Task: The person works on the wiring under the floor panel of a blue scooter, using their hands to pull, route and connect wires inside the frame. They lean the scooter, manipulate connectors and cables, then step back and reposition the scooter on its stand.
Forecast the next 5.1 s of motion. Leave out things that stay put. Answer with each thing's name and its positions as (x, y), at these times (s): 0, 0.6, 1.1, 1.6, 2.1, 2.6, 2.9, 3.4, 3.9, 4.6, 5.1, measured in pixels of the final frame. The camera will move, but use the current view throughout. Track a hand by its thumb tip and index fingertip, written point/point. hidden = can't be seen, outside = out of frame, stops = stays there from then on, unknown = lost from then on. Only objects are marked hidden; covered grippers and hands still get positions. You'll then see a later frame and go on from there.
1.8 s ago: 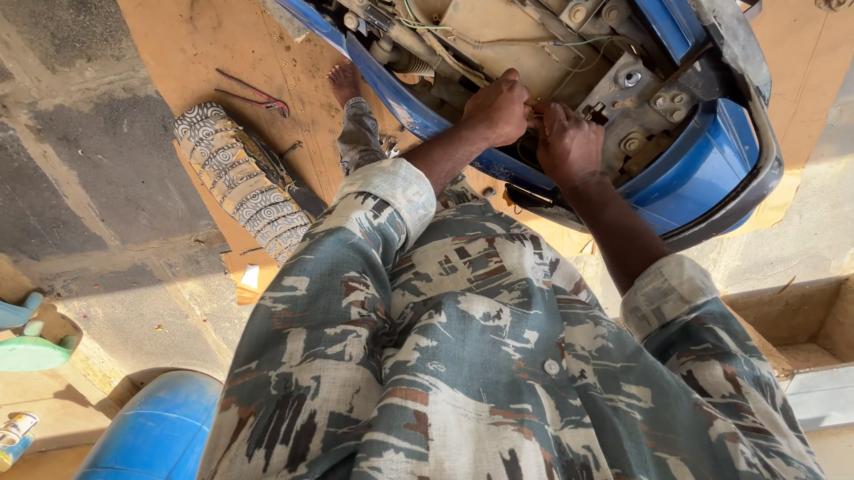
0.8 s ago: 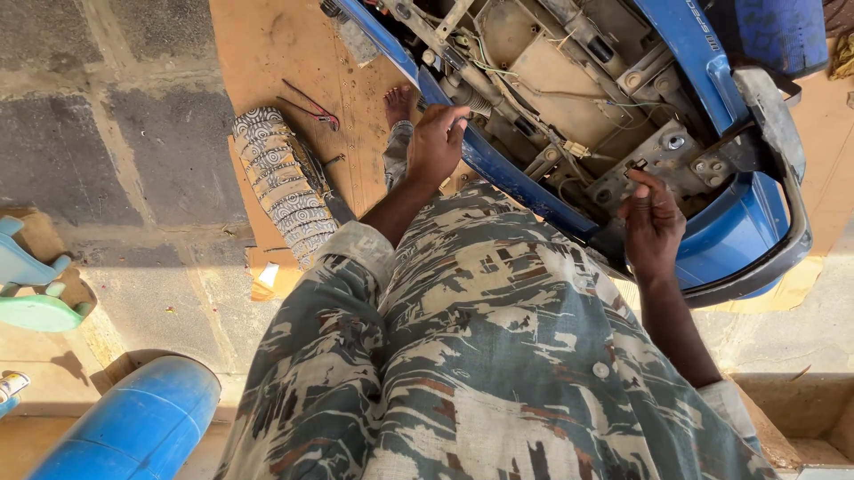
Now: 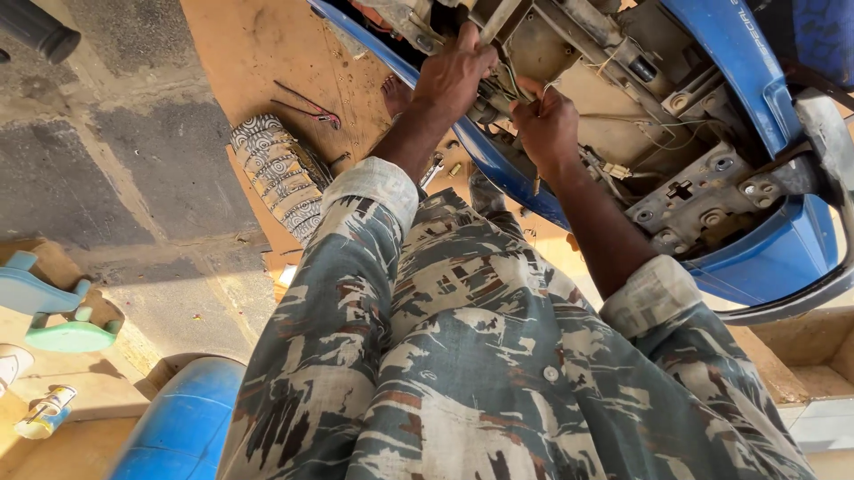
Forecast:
thin green wire: (511, 77) (537, 95) (533, 87) (545, 91) (560, 98) (553, 92) (552, 94) (547, 98) (543, 104) (548, 94) (551, 93)
small screwdriver: (538, 177) hidden hidden (576, 169) (615, 197) hidden hidden hidden hidden hidden hidden
left hand: (469, 63)/(479, 59) (502, 78)/(510, 78) (509, 75)/(509, 75) (503, 89)/(508, 81) (496, 111)/(501, 102) (495, 82)/(500, 55) (506, 76)/(512, 48) (510, 77)/(513, 68) (511, 71)/(517, 60) (504, 79)/(520, 59) (516, 82)/(528, 72)
right hand: (514, 104)/(517, 87) (552, 122)/(558, 108) (533, 117)/(540, 113) (595, 94)/(592, 99) (617, 120)/(615, 123) (599, 140)/(605, 141) (583, 146)/(591, 144) (554, 138)/(563, 138) (554, 135)/(564, 137) (573, 105)/(567, 98) (572, 107)/(566, 110)

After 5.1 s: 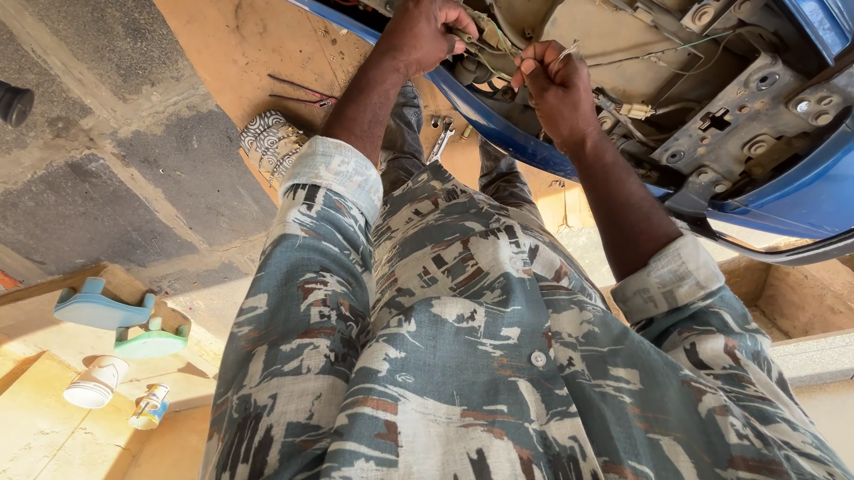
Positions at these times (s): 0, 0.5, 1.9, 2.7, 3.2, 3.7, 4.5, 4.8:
thin green wire: (491, 51) (486, 51) (488, 48) (483, 43) (492, 57) (504, 30) (510, 64) (513, 67)
small screwdriver: hidden hidden hidden hidden hidden (544, 114) (529, 117) (528, 121)
left hand: (465, 44)/(474, 30) (465, 49)/(472, 35) (460, 40)/(482, 28) (470, 45)/(484, 29) (466, 38)/(478, 31) (486, 50)/(486, 30) (499, 47)/(511, 56) (497, 55)/(513, 64)
right hand: (523, 60)/(518, 64) (514, 66)/(510, 68) (494, 58)/(497, 45) (497, 47)/(500, 42) (517, 58)/(515, 50) (526, 40)/(521, 41) (518, 67)/(515, 78) (523, 67)/(518, 81)

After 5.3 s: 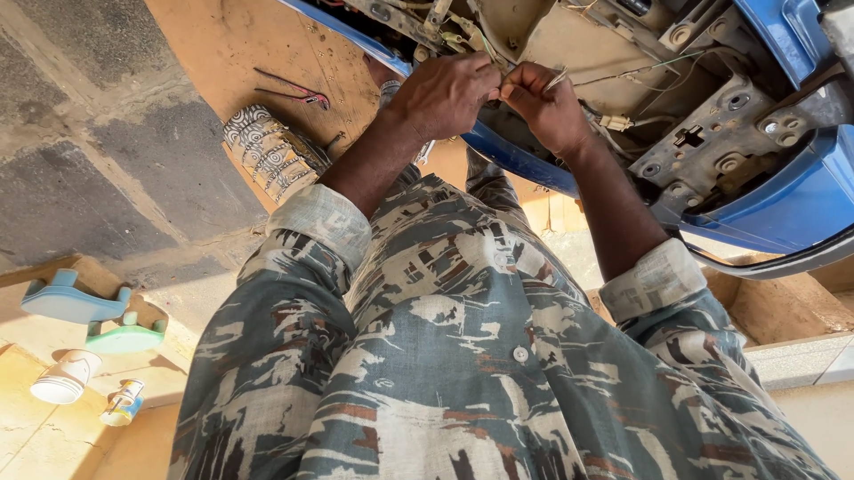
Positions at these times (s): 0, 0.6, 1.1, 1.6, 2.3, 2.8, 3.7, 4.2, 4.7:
thin green wire: (492, 56) (483, 55) (467, 48) (440, 49) (430, 40) (420, 60) (419, 82) (423, 78) (437, 85)
small screwdriver: (518, 125) (513, 124) hidden hidden (496, 111) hidden hidden hidden hidden
left hand: (490, 86)/(483, 83) (481, 69)/(487, 101) (483, 84)/(494, 61) (392, 50)/(376, 17) (380, 30)/(376, 17) (380, 19)/(374, 11) (380, 43)/(386, 42) (383, 54)/(386, 35) (401, 60)/(395, 51)
right hand: (506, 87)/(505, 97) (502, 80)/(499, 90) (496, 82)/(494, 86) (488, 52)/(488, 59) (496, 13)/(498, 30) (452, 79)/(456, 88) (438, 117)/(442, 111) (441, 114)/(445, 101) (488, 86)/(489, 86)

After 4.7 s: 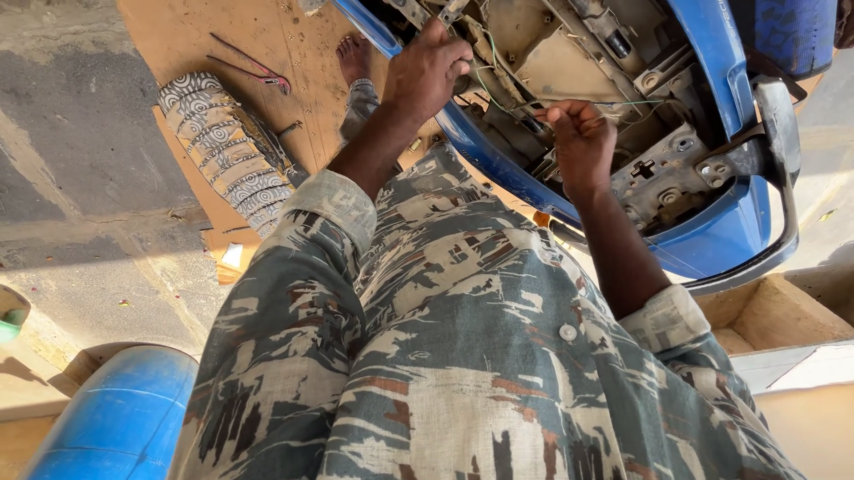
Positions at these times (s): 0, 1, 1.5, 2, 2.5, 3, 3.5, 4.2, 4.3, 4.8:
thin green wire: (496, 99) (496, 74) (505, 39) (505, 39) (519, 60) (517, 74) (510, 83) (494, 27) stops
black-sleeved wire with green ends: (607, 103) (602, 94) (652, 89) (632, 92) (614, 113) (622, 124) (613, 119) (617, 104) (620, 95) (575, 78)
left hand: (469, 67)/(467, 57) (482, 83)/(479, 76) (481, 88)/(481, 80) (482, 56)/(482, 39) (500, 49)/(498, 48) (504, 64)/(503, 67) (500, 68)/(504, 76) (511, 87)/(523, 64) (529, 95)/(541, 70) (558, 94)/(560, 84)
right hand: (550, 111)/(548, 112) (513, 120)/(519, 117) (571, 69)/(578, 79) (567, 77)/(568, 85) (517, 146)/(513, 135) (526, 101)/(530, 92) (517, 92)/(515, 94) (543, 84)/(543, 83) (546, 82)/(547, 81) (569, 101)/(568, 96)

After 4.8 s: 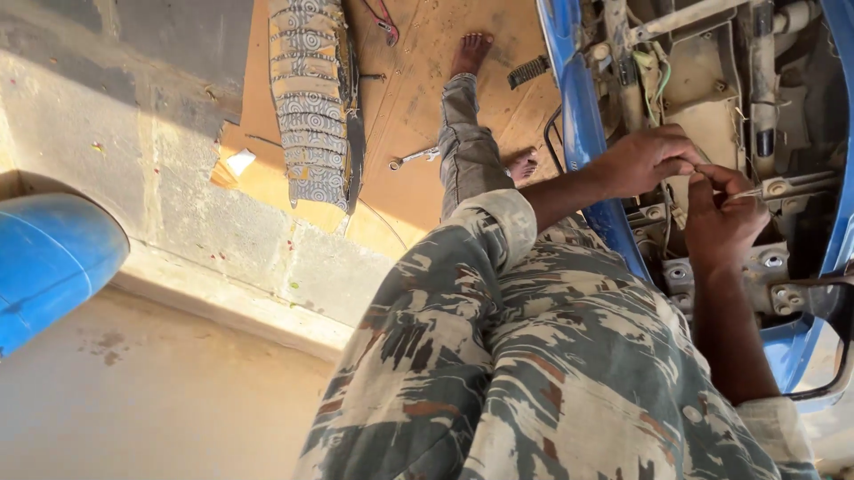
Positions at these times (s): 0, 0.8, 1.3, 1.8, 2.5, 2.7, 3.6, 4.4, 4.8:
black-sleeved wire with green ends: (707, 163) (699, 149) (660, 138) (668, 135) (694, 130) (686, 127) (670, 135) (718, 188) (705, 223)
left hand: (691, 168)/(696, 160) (681, 133)/(677, 130) (618, 102)/(615, 101) (605, 103)/(599, 107) (615, 93)/(607, 94) (610, 99)/(601, 99) (600, 95)/(591, 95) (655, 145)/(645, 144) (644, 175)/(640, 170)
right hand: (699, 178)/(700, 174) (686, 172)/(699, 153) (629, 233)/(662, 200) (621, 226)/(640, 212) (680, 195)/(696, 188) (687, 201)/(703, 189) (701, 223)/(739, 212) (587, 332)/(592, 332) (436, 311)/(431, 314)

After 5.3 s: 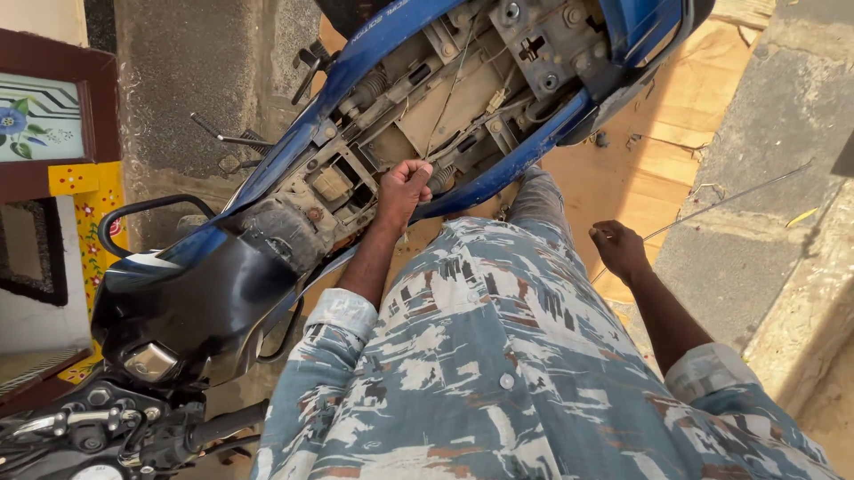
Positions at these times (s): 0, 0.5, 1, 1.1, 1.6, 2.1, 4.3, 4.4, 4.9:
black-sleeved wire with green ends: (447, 100) (430, 104) (415, 87) (418, 83) (402, 98) (311, 156) stops
left hand: (428, 167)/(429, 169) (407, 171)/(411, 175) (402, 158)/(403, 162) (402, 156)/(403, 159) (399, 163)/(399, 164) (423, 247)/(419, 243) (506, 360)/(506, 355) (490, 356)/(490, 351) (360, 246)/(352, 242)
right hand: (590, 232)/(596, 231) (651, 47)/(671, 54) (613, 60)/(640, 60) (613, 57)/(630, 58) (593, 60)/(625, 42) (550, 6)/outside unknown

